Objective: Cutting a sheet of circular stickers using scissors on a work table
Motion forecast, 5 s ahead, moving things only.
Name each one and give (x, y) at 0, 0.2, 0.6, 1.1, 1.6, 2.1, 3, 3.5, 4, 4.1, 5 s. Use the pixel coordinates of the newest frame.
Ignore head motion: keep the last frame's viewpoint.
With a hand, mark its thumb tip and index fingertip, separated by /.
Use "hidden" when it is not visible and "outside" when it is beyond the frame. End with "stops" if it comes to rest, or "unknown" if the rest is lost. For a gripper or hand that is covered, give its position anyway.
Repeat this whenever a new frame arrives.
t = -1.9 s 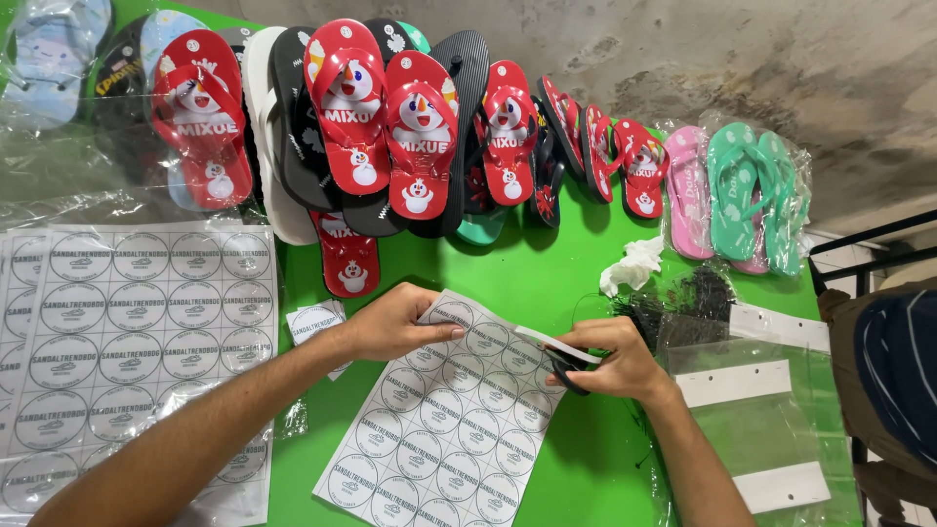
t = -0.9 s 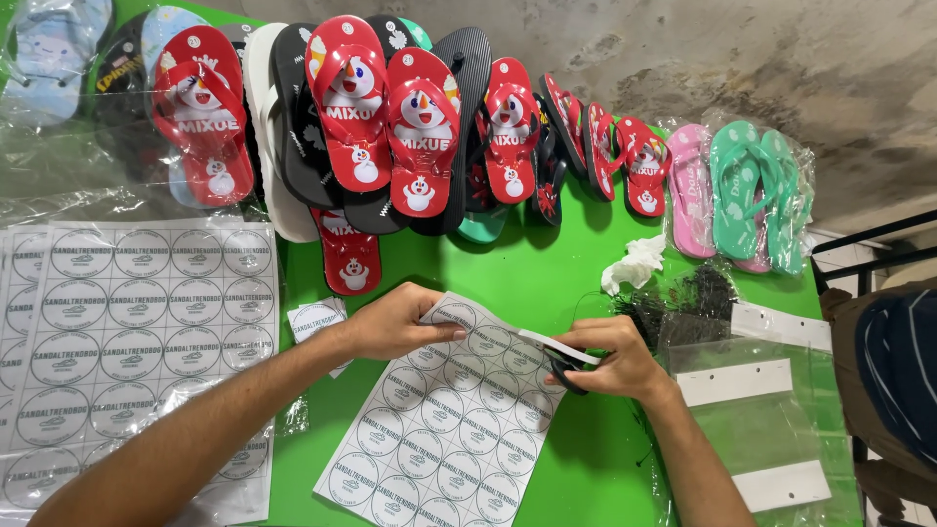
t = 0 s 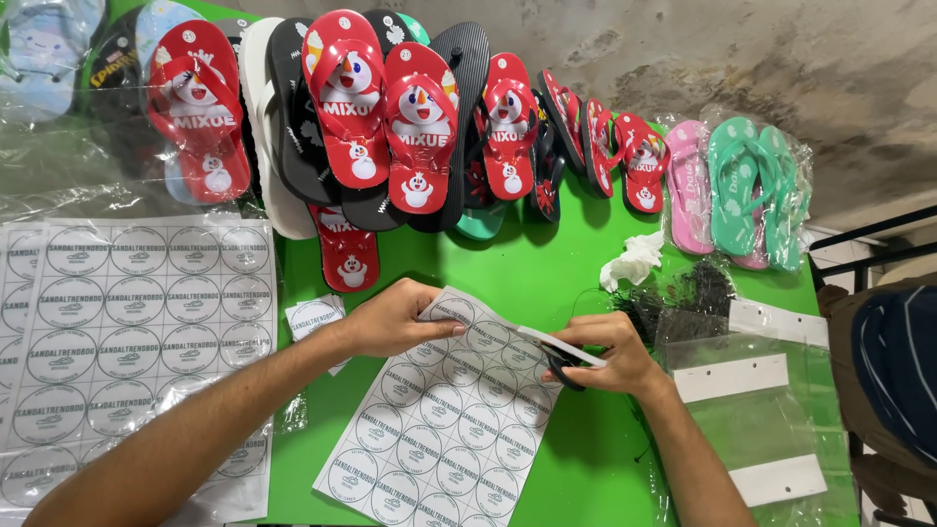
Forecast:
black-handled scissors: (553, 356) (553, 355) (552, 354) (553, 353) (551, 344) (554, 337) (566, 350) (556, 369) (550, 358) stops
left hand: (467, 326)/(458, 333) (465, 326)/(456, 332) (465, 326)/(455, 333) (463, 327)/(448, 334) (463, 327)/(449, 336) (458, 326)/(436, 334) (461, 325)/(442, 333) (461, 333)/(449, 335) (461, 332)/(452, 337) (459, 331)/(451, 336) (462, 329)/(456, 330)
right hand: (551, 370)/(545, 344) (552, 369)/(546, 345) (548, 371)/(544, 342) (553, 367)/(543, 342) (564, 352)/(542, 321) (566, 349)/(542, 325) (576, 357)/(557, 338) (542, 398)/(540, 369) (537, 382)/(538, 358) (537, 381)/(538, 357) (534, 374)/(534, 349)

